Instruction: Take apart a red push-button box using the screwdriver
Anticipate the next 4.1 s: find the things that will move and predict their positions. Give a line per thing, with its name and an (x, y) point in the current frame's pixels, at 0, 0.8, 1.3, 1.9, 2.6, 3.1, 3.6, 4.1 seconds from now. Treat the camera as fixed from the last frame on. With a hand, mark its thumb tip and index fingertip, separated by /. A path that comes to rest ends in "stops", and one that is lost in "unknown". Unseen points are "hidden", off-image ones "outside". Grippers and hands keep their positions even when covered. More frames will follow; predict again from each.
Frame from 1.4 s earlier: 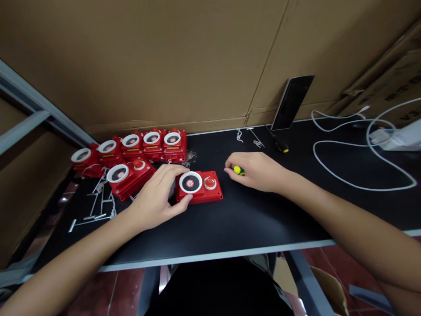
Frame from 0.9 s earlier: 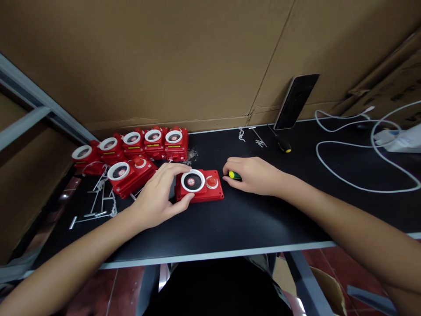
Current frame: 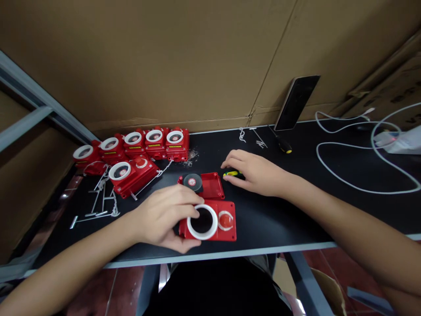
green and yellow screwdriver: (234, 174) (245, 172) stops
red box cover: (210, 221) (215, 237) (215, 236) (215, 230) stops
white plastic ring: (202, 221) (206, 237) (207, 235) (206, 228) stops
black round button with red center: (192, 183) (191, 183) (190, 183) (278, 136) (295, 159) (285, 159) (287, 151) (282, 151)
clear glass disc: (192, 182) (191, 181) (190, 182) (279, 128) hidden hidden (291, 170) (291, 170)
left hand: (201, 239)/(202, 218) (207, 249)/(202, 234) (207, 248)/(204, 233) (205, 242)/(205, 226) (209, 241)/(209, 226) stops
right hand: (224, 177)/(221, 172) (199, 198)/(188, 190) (199, 192)/(189, 187) (280, 139)/(271, 133) (290, 162)/(287, 159) (288, 173)/(282, 170) (286, 155)/(290, 157) (279, 151)/(280, 152)

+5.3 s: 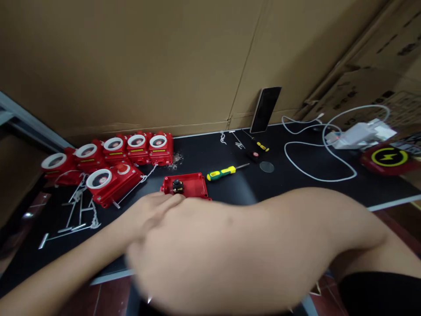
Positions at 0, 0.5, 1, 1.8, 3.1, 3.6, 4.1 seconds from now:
red box cover: hidden (194, 216) (183, 190) (195, 194) (193, 191) (193, 191) (194, 196)
white plastic ring: hidden (187, 215) (177, 188) (191, 193) (189, 190) (189, 190) (191, 195)
left hand: (184, 219)/(189, 211) (188, 226)/(189, 211) (184, 208)/(168, 183) (192, 212)/(182, 183) (190, 207)/(178, 182) (189, 207)/(179, 182) (189, 207)/(183, 187)

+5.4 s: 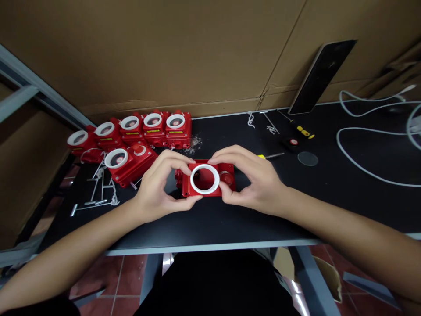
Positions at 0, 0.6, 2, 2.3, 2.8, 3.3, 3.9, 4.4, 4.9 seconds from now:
white plastic ring: (205, 178) (206, 179) (208, 184) (209, 185) (207, 182) (209, 184) (208, 181) (209, 182) (214, 185)
right hand: (219, 181)/(210, 168) (220, 186)/(209, 167) (223, 184)/(207, 169) (223, 182)/(207, 170) (222, 184)/(208, 168) (223, 181)/(209, 169) (211, 201)/(205, 168) (214, 195)/(205, 169) (210, 201)/(207, 170)

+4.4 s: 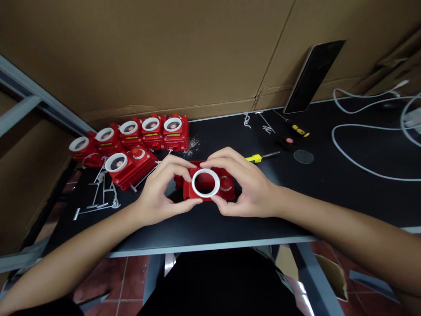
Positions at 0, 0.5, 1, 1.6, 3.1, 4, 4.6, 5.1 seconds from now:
red box cover: (209, 184) (209, 185) (209, 185) (209, 186) (231, 134) (201, 170) (202, 165) (213, 148)
red box base: (198, 173) (198, 173) (198, 173) (198, 173) (198, 176) (200, 181) (201, 177) (214, 162)
white plastic ring: (205, 183) (210, 186) (258, 132) (270, 141) hidden (260, 146) stops
left hand: (202, 200)/(191, 183) (202, 199)/(193, 184) (202, 199)/(191, 184) (202, 199)/(192, 184) (185, 185)/(182, 155) (190, 185)/(185, 153) (187, 183)/(183, 152) (185, 182)/(182, 151)
right hand: (211, 195)/(200, 170) (207, 201)/(202, 171) (251, 141)/(250, 126) (265, 148)/(257, 136) (229, 144)/(237, 126) (211, 183)/(208, 166) (216, 181)/(212, 165) (223, 162)/(223, 142)

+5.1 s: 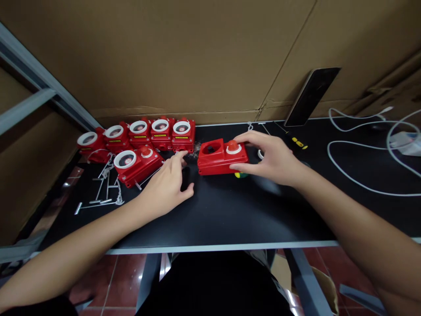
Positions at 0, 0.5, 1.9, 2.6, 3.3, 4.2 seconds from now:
green and yellow screwdriver: (242, 174) (242, 174) (242, 174) (242, 174) (252, 174) (249, 139)
red box cover: (222, 152) (231, 135) (248, 124) stops
red box base: (222, 165) (229, 147) (246, 136) stops
red push-button box with white ring: (183, 135) (183, 135) (183, 135) (183, 135) (186, 136) (200, 177)
left hand: (190, 183)/(189, 153) (190, 184)/(191, 157) (188, 182)/(189, 174) (193, 180)/(194, 165) (180, 154)/(183, 131) (192, 189)/(203, 160)
right hand: (229, 166)/(230, 147) (229, 159)/(236, 139) (252, 140)/(258, 132) (241, 158)/(241, 157) (238, 179)/(232, 174) (251, 145)/(260, 140)

